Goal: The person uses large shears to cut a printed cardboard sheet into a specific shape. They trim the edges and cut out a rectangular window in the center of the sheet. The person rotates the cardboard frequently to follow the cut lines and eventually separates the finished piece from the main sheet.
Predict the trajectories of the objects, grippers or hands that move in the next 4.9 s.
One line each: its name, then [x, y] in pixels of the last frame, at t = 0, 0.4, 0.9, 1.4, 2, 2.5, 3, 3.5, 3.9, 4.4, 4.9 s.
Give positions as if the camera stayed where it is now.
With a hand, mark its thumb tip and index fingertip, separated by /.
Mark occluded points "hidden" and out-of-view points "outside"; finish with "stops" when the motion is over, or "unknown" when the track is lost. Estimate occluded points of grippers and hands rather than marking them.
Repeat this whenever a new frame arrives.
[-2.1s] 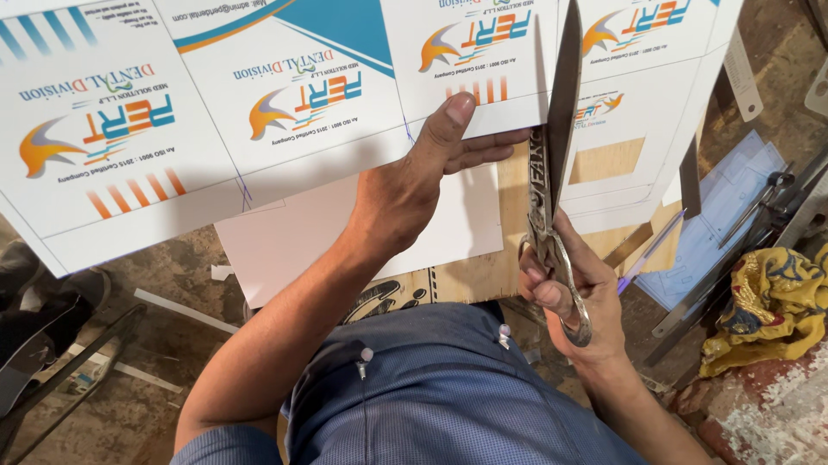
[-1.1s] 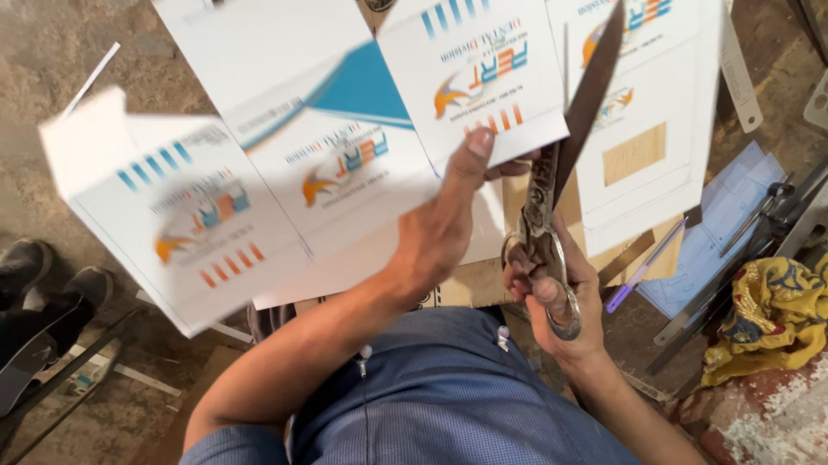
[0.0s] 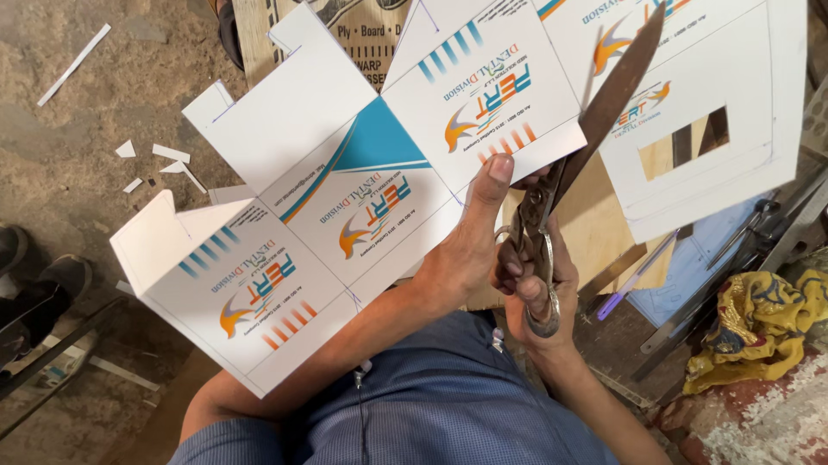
printed cardboard box template: [424, 149] [431, 146] [417, 34] [464, 98] [464, 98] [464, 98] [439, 110] [422, 117] [404, 35] [447, 87] [447, 93]
large metal shears: [543, 200] [543, 201] [578, 257] [636, 227] [593, 243] [549, 271] [541, 261] [541, 257] [640, 230] [617, 167] [611, 162]
plain white rectangular card sheet: [333, 220] [333, 220] [333, 220] [300, 244] [266, 243] hidden hidden hidden hidden hidden hidden
left hand: [498, 152]/[532, 166] [504, 157]/[525, 151] [470, 55]/[488, 51] [341, 266]/[328, 204] [530, 229]/[533, 138] [500, 191]/[522, 92] unknown
right hand: [533, 287]/[533, 201] [532, 283]/[533, 196] [567, 295]/[584, 254] [614, 261]/[631, 227] [588, 286]/[598, 246] [571, 331]/[556, 283] [539, 308]/[543, 264] [536, 304]/[547, 258] [609, 309]/[608, 237] [595, 265]/[588, 168] [586, 252]/[592, 164]

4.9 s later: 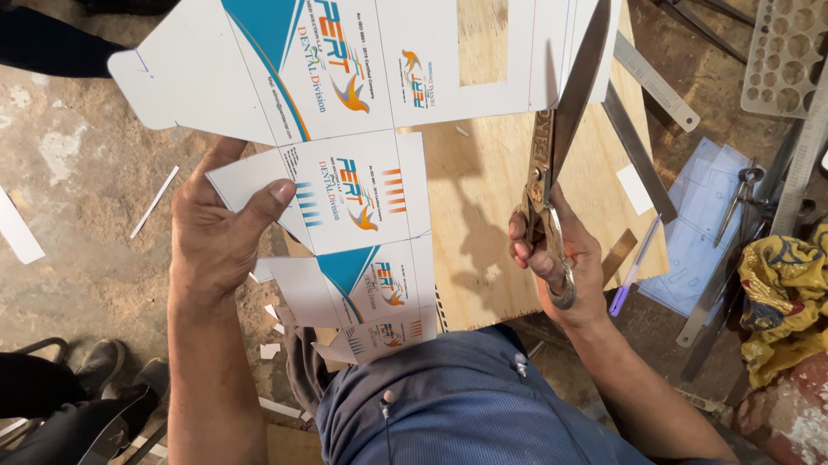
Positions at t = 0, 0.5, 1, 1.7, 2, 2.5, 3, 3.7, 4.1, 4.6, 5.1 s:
printed cardboard box template: [347, 174] [349, 173] [352, 172] [360, 175] [365, 175] [367, 180] [372, 185] [363, 173] [364, 177] [370, 148] [430, 111]
large metal shears: [543, 174] [547, 171] [550, 167] [564, 152] [571, 149] [588, 144] [614, 142] [638, 146] [638, 161] [636, 183] [590, 192]
left hand: [290, 186]/[259, 118] [292, 186]/[260, 119] [291, 193]/[268, 131] [293, 203]/[284, 149] [295, 203]/[283, 150] [297, 209]/[292, 159] [298, 206]/[299, 156] [283, 176]/[285, 122] [279, 162]/[285, 122] [295, 119]/[302, 90] [387, 128]/[370, 117]
right hand: [538, 261]/[538, 179] [546, 263]/[543, 175] [537, 252]/[544, 171] [532, 227]/[552, 156] [534, 222]/[560, 148] [550, 218]/[571, 136] [569, 220]/[594, 129] [593, 238]/[613, 141] [598, 255]/[621, 162] [606, 270]/[621, 182] [577, 266]/[583, 202]

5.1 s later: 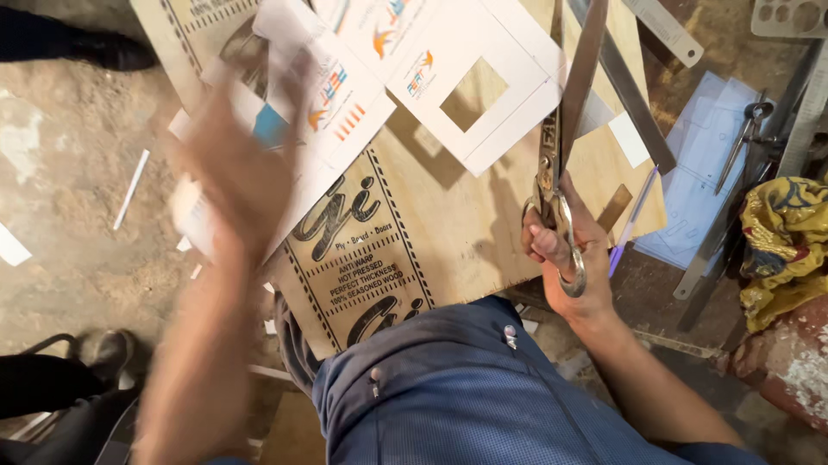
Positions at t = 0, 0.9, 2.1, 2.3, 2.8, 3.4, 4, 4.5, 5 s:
printed cardboard box template: [349, 84] [326, 101] [308, 94] [301, 93] [303, 96] [305, 109] [346, 148] stops
large metal shears: [554, 155] [560, 179] [551, 189] [549, 190] [548, 193] [543, 206] [549, 260] stops
left hand: [323, 104]/[305, 93] [453, 110]/[483, 86] [448, 95]/[481, 91] [445, 94]/[485, 99] [446, 99]/[487, 105] [445, 116]/[480, 109] [465, 171]/[486, 184] stops
right hand: [540, 236]/[549, 165] [552, 259]/[542, 184] [545, 267]/[535, 187] [540, 268]/[533, 190] [540, 269]/[535, 189] [536, 285]/[533, 205] [545, 332]/[538, 260] stops

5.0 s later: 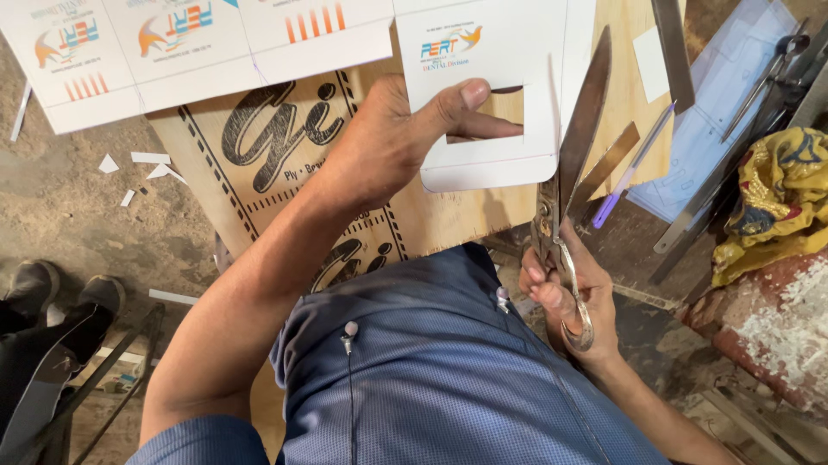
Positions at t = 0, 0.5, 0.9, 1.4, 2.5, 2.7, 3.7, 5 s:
printed cardboard box template: [317, 28] [322, 34] [327, 39] [330, 42] [331, 50] [336, 48] [350, 55] [363, 62]
large metal shears: [554, 209] [556, 206] [559, 205] [564, 203] [578, 166] [579, 157] [583, 141] [472, 195]
left hand: [480, 87]/[498, 107] [484, 100]/[506, 119] [483, 113]/[506, 142] [484, 121]/[503, 139] [485, 139]/[508, 151] [485, 139]/[510, 149] [459, 120]/[483, 124] [281, 26]/[277, 26]
right hand: [546, 290]/[544, 208] [546, 283]/[551, 203] [547, 280]/[555, 201] [547, 277]/[560, 198] [540, 246]/[559, 171] [535, 241]/[557, 168] [545, 240]/[566, 162] [489, 260]/[490, 204]

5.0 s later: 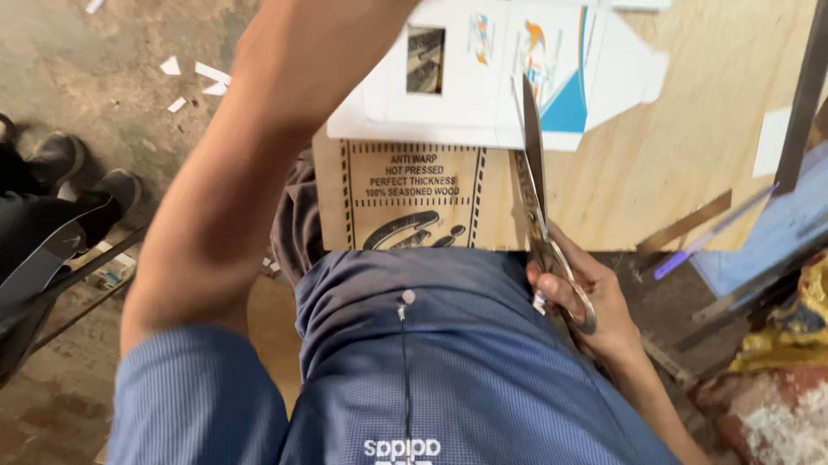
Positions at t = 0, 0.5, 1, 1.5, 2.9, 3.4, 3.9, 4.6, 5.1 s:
printed cardboard box template: [517, 58] [498, 69] [510, 81] [508, 85] [530, 81] [530, 81] [540, 47] [541, 56] [532, 57]
large metal shears: [537, 213] [552, 212] [536, 212] [537, 211] [550, 247] [607, 214] [577, 204] [575, 208] [570, 204]
L-shaped white cardboard offcut: hidden hidden hidden hidden [265, 115] hidden hidden [237, 295] [237, 295]
left hand: [464, 0]/outside [465, 101]/[490, 110] [488, 115]/[498, 121] [485, 116]/[500, 123] [331, 151]/[333, 147] unknown
right hand: [541, 278]/[545, 227] [553, 281]/[563, 226] [546, 286]/[546, 223] [545, 288]/[546, 222] [559, 314]/[557, 252] [592, 286]/[607, 226] [565, 267]/[580, 213] [558, 272]/[579, 218] [553, 270]/[577, 216]

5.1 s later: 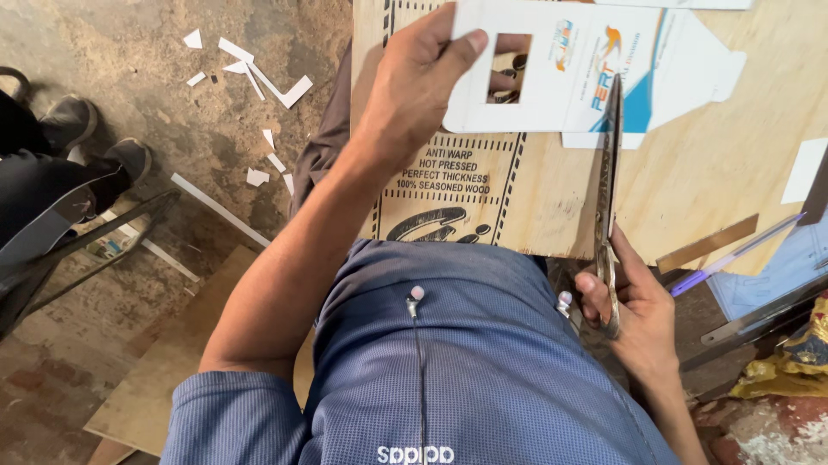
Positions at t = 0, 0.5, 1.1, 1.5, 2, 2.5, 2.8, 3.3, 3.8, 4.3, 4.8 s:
printed cardboard box template: [595, 58] [410, 54] [458, 121] outside hidden [611, 115] [580, 202] [608, 160] [613, 149] stops
large metal shears: [607, 213] [613, 245] [672, 127] hidden hidden hidden [709, 107] [705, 105] [674, 124] [688, 122] [686, 120]
left hand: [475, 37]/[499, 16] [557, 108]/[571, 102] [576, 182]/[587, 182] unknown
right hand: [583, 279]/[611, 226] [589, 305]/[611, 247] [593, 196]/[655, 139] outside unknown

